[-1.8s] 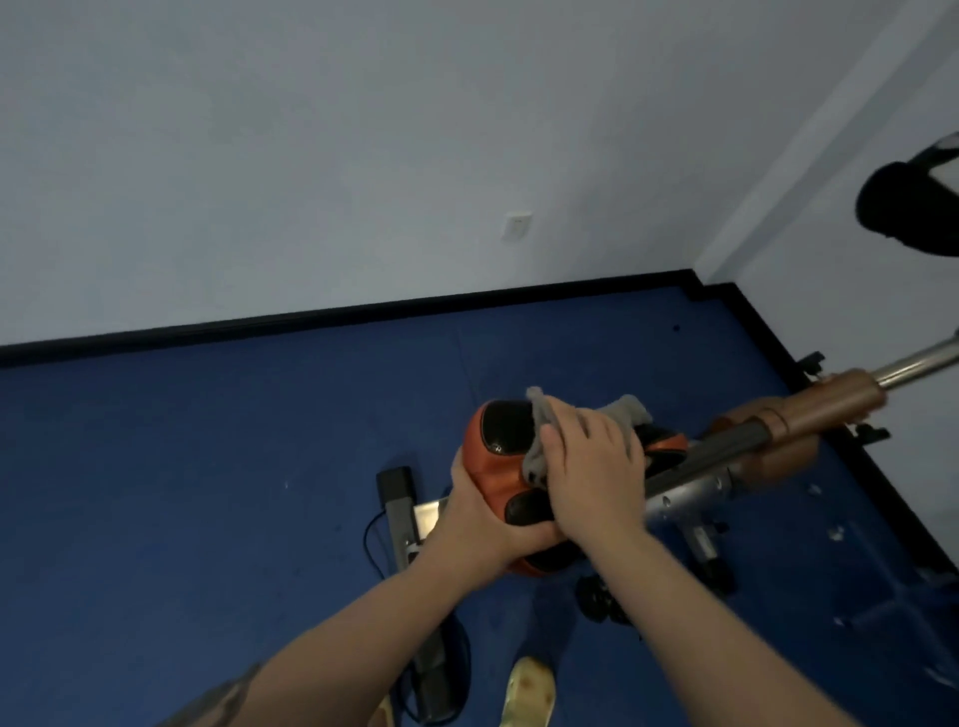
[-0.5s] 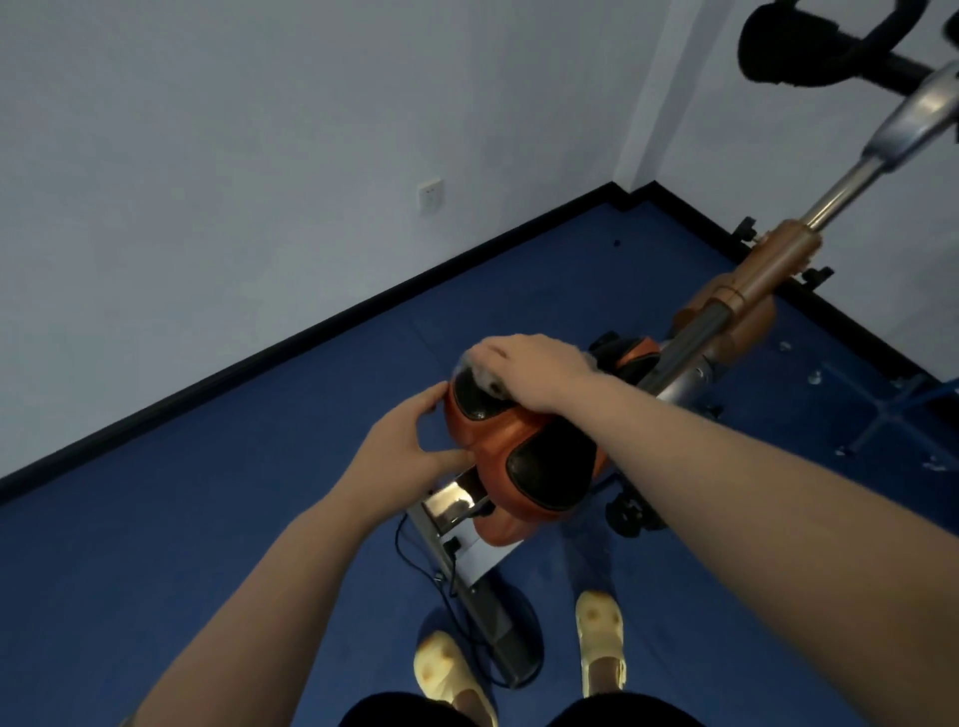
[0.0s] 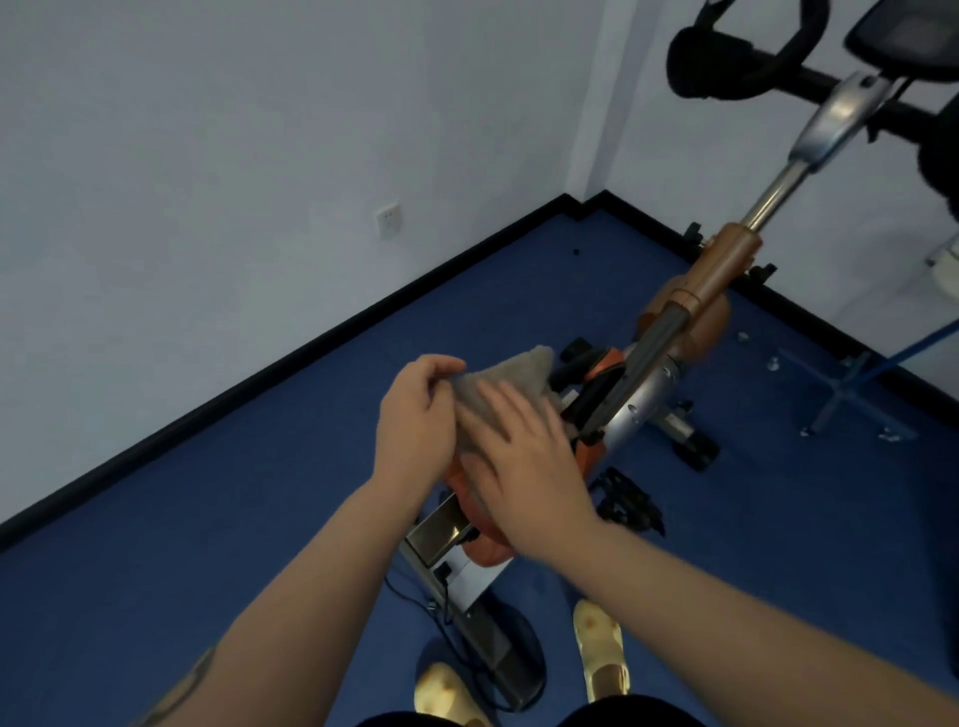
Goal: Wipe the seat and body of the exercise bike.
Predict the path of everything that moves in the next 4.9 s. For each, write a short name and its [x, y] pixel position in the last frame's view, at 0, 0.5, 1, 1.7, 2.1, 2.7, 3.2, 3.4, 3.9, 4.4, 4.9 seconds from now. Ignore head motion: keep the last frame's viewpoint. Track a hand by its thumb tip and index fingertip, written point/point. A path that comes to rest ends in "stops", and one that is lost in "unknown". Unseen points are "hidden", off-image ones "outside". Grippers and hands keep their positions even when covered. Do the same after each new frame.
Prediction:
grey cleaning cloth: [506, 387] [567, 405] [580, 399] [598, 349] [592, 360] [505, 393] [441, 449] [447, 435] [440, 433] [438, 423] [502, 388]
left hand: [438, 382]/[462, 365] [497, 382]/[508, 385] [495, 383]/[503, 383] [493, 377]/[505, 378] [450, 384]/[454, 374] [554, 454]/[421, 434] [546, 454]/[433, 452] [550, 453]/[480, 461] [550, 455]/[478, 458] [551, 455]/[477, 462] [563, 473]/[402, 421]
right hand: [467, 441]/[454, 399] [522, 428]/[556, 391] [562, 398]/[618, 378] [606, 344]/[619, 328] [520, 391]/[503, 384] [483, 374]/[449, 380] [407, 443]/[417, 466] [417, 452]/[436, 467] [402, 430]/[415, 453] [425, 452]/[417, 461] [467, 383]/[455, 374]

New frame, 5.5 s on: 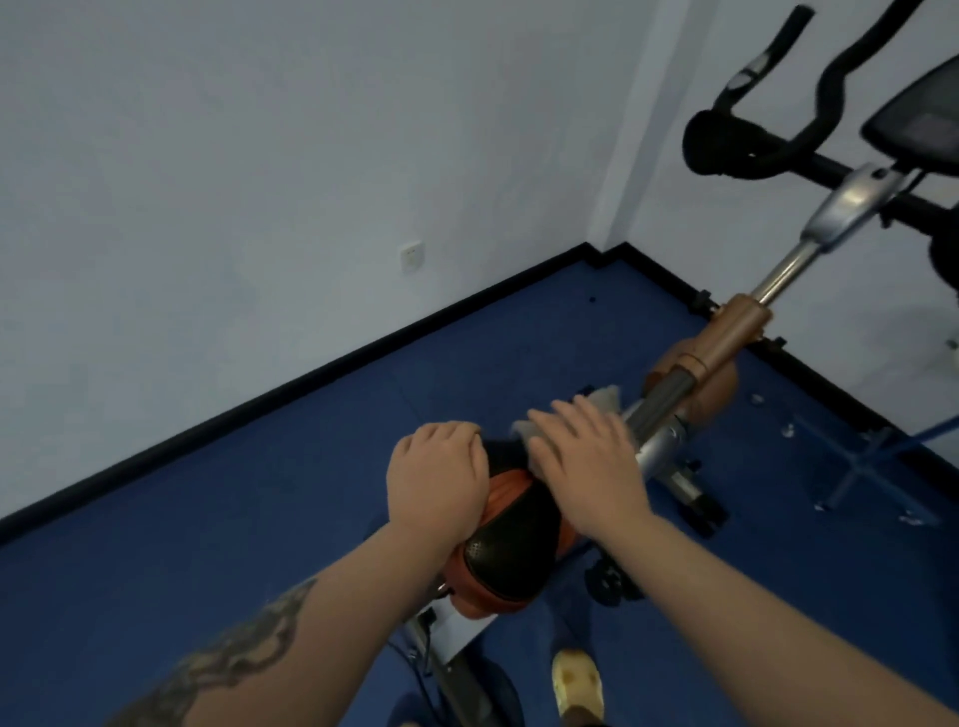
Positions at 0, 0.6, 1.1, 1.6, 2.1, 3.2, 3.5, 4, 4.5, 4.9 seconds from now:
grey cleaning cloth: [569, 420] [552, 448] [574, 445] [565, 460] [522, 530] [506, 523] [511, 517] [547, 483] [557, 426] [567, 451]
left hand: [474, 434]/[479, 429] [481, 433]/[490, 446] [476, 430]/[489, 441] [481, 437]/[497, 424] [495, 444]/[516, 435] [496, 443]/[513, 440] [497, 447]/[513, 441] [491, 441]/[511, 439] [487, 441]/[512, 434] [458, 428]/[463, 432]
right hand: [542, 433]/[538, 401] [502, 467]/[528, 423] [540, 453]/[572, 423] [521, 468]/[538, 453] [495, 534]/[565, 517] [549, 503]/[562, 521] [537, 490]/[579, 504] [561, 457]/[581, 489] [558, 400]/[559, 414] [470, 422]/[473, 421]

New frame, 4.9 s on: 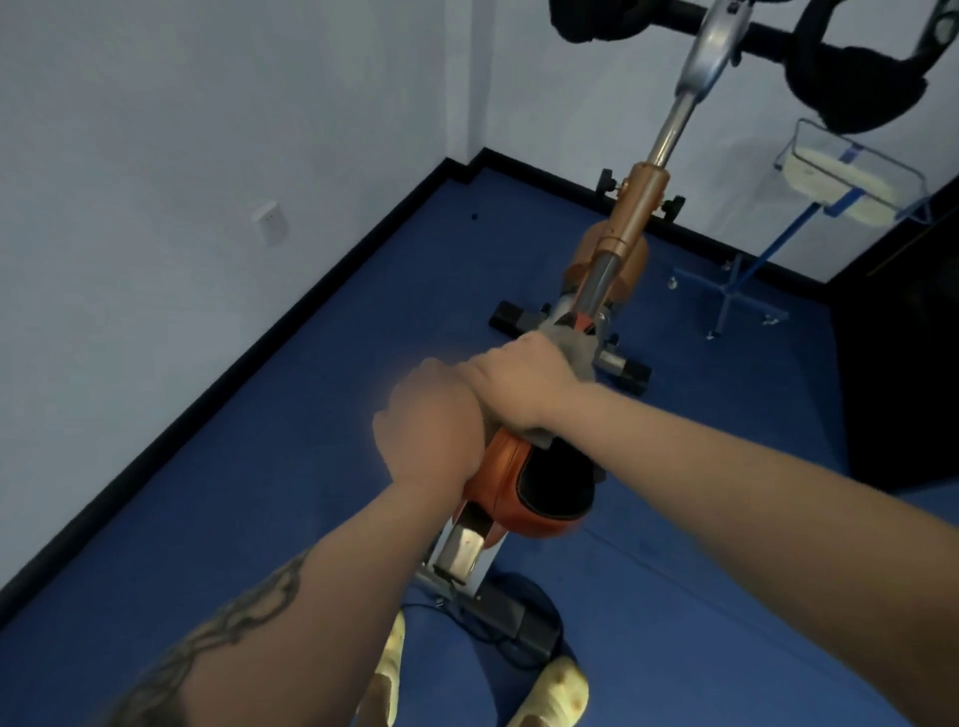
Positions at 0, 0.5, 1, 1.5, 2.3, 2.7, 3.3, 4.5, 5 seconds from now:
grey cleaning cloth: [560, 363] [534, 394] [532, 413] [562, 373] [557, 386] [554, 425] [563, 446] [573, 443] [548, 417]
left hand: [451, 381]/[456, 384] [429, 381]/[451, 401] [465, 371]/[474, 363] [503, 359]/[499, 394] [505, 363]/[504, 390] [508, 364]/[506, 392] [507, 366]/[507, 388] [513, 368]/[510, 385] [505, 364]/[508, 384]
right hand: [457, 371]/[453, 369] [497, 336]/[511, 363] [464, 460]/[472, 410] [541, 376]/[555, 363] [526, 399]/[543, 388] [526, 432]/[583, 411] [544, 441]/[589, 433] [596, 417]/[586, 437] [540, 411]/[586, 401]

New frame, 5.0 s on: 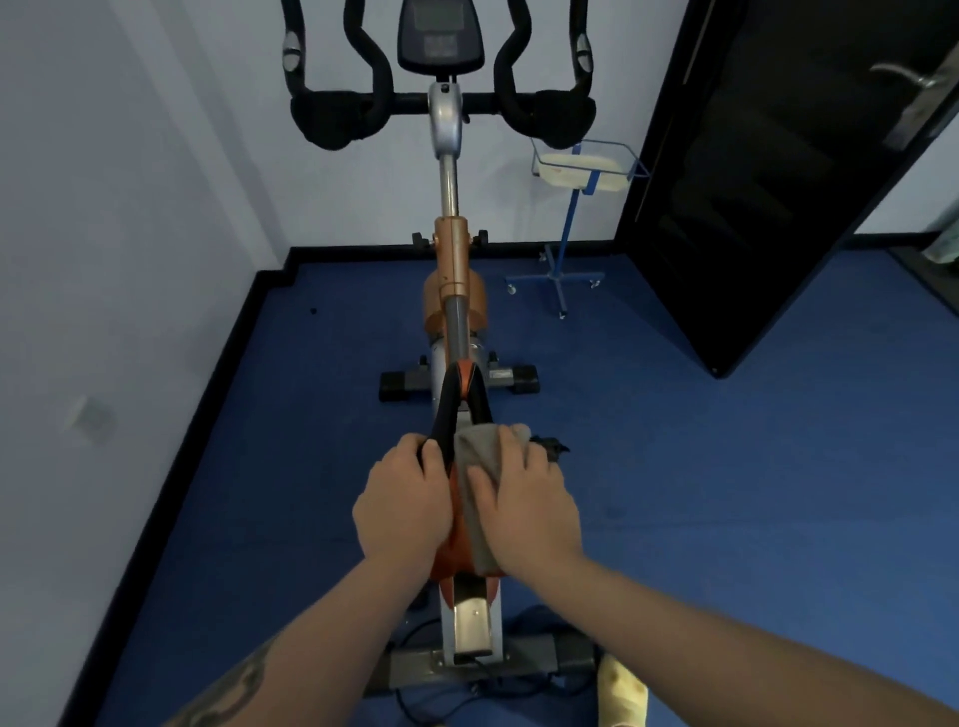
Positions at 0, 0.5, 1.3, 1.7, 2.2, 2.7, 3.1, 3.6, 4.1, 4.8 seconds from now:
grey cleaning cloth: [482, 462] [473, 440] [466, 424] [468, 450] [469, 430] [437, 389] [406, 441] [408, 539] [387, 539] [375, 537]
left hand: [423, 439]/[434, 453] [411, 443]/[421, 453] [414, 447]/[429, 447] [416, 446]/[427, 447] [413, 445]/[427, 445] [384, 455]/[398, 451] [472, 489]/[368, 507] [497, 497]/[411, 521] [492, 500]/[438, 503] [490, 486]/[448, 527]
right hand: [474, 461]/[504, 430] [473, 439]/[499, 398] [463, 427]/[497, 386] [459, 466]/[488, 404] [466, 432]/[496, 397] [429, 365]/[435, 359] [403, 439]/[408, 436] [395, 551]/[367, 544] [358, 573]/[392, 542] [356, 558]/[379, 552]

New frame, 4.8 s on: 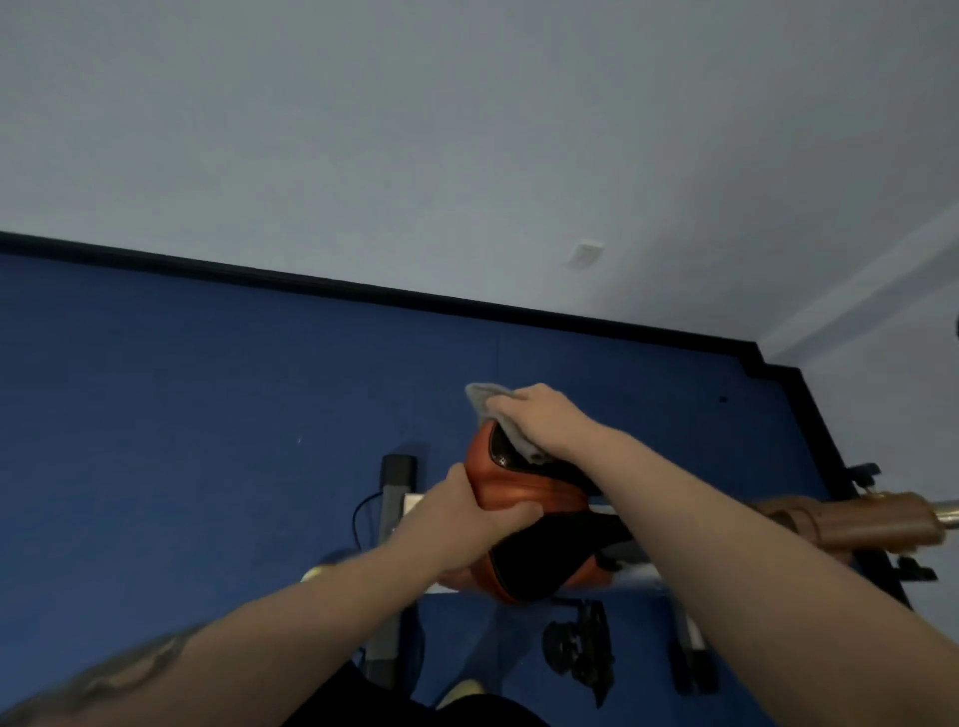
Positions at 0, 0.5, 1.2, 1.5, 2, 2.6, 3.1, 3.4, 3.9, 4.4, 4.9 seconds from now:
grey cleaning cloth: [502, 414] [448, 468] [546, 399] [603, 463] [639, 473] [637, 516] [609, 515] [566, 518] [595, 507] [512, 561] [567, 591]
left hand: [548, 515]/[509, 481] [567, 539]/[530, 491] [531, 397]/[540, 410] [559, 410]/[548, 427] [576, 439]/[584, 449] [571, 435]/[584, 444] [560, 428]/[577, 441] [558, 423]/[575, 441] [558, 432]/[590, 449] [561, 435]/[590, 450] [557, 442]/[591, 458]
right hand: [486, 396]/[490, 420] [441, 474]/[460, 474] [543, 407]/[541, 423] [618, 444]/[615, 478] [642, 465]/[654, 467] [632, 494]/[660, 546] [605, 498]/[661, 543] [541, 488]/[614, 499] [590, 497]/[651, 539] [523, 538]/[525, 609] [585, 597]/[568, 588]

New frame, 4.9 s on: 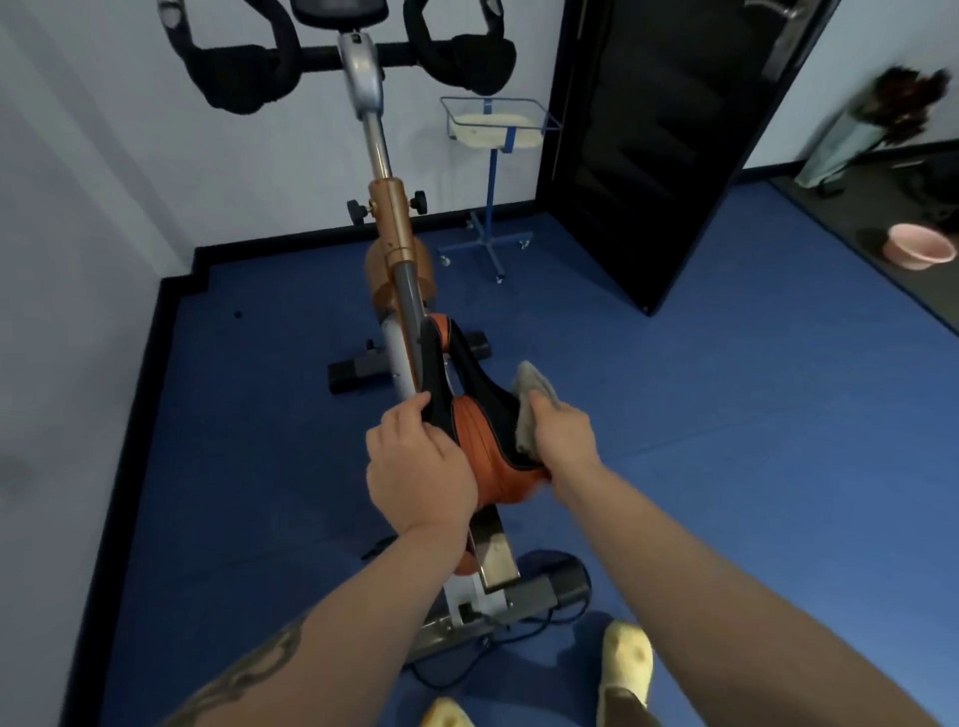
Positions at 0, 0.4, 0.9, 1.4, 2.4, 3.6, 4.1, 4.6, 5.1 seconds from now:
grey cleaning cloth: [530, 405] [489, 381] [460, 365] [432, 321] [435, 334] [498, 402] [486, 401] [446, 359] [424, 343]
left hand: [417, 427]/[424, 395] [418, 429]/[424, 399] [431, 417]/[424, 401] [424, 418]/[418, 404] [435, 425]/[431, 416] [424, 437]/[433, 405] [425, 433]/[431, 395] [411, 434]/[397, 414] [388, 483]/[385, 493]
right hand: [536, 389]/[524, 406] [479, 378]/[505, 389] [457, 379]/[475, 356] [425, 326]/[422, 299] [434, 350]/[443, 306] [487, 402]/[493, 366] [473, 437]/[483, 382] [446, 374]/[461, 322] [416, 343]/[402, 344]

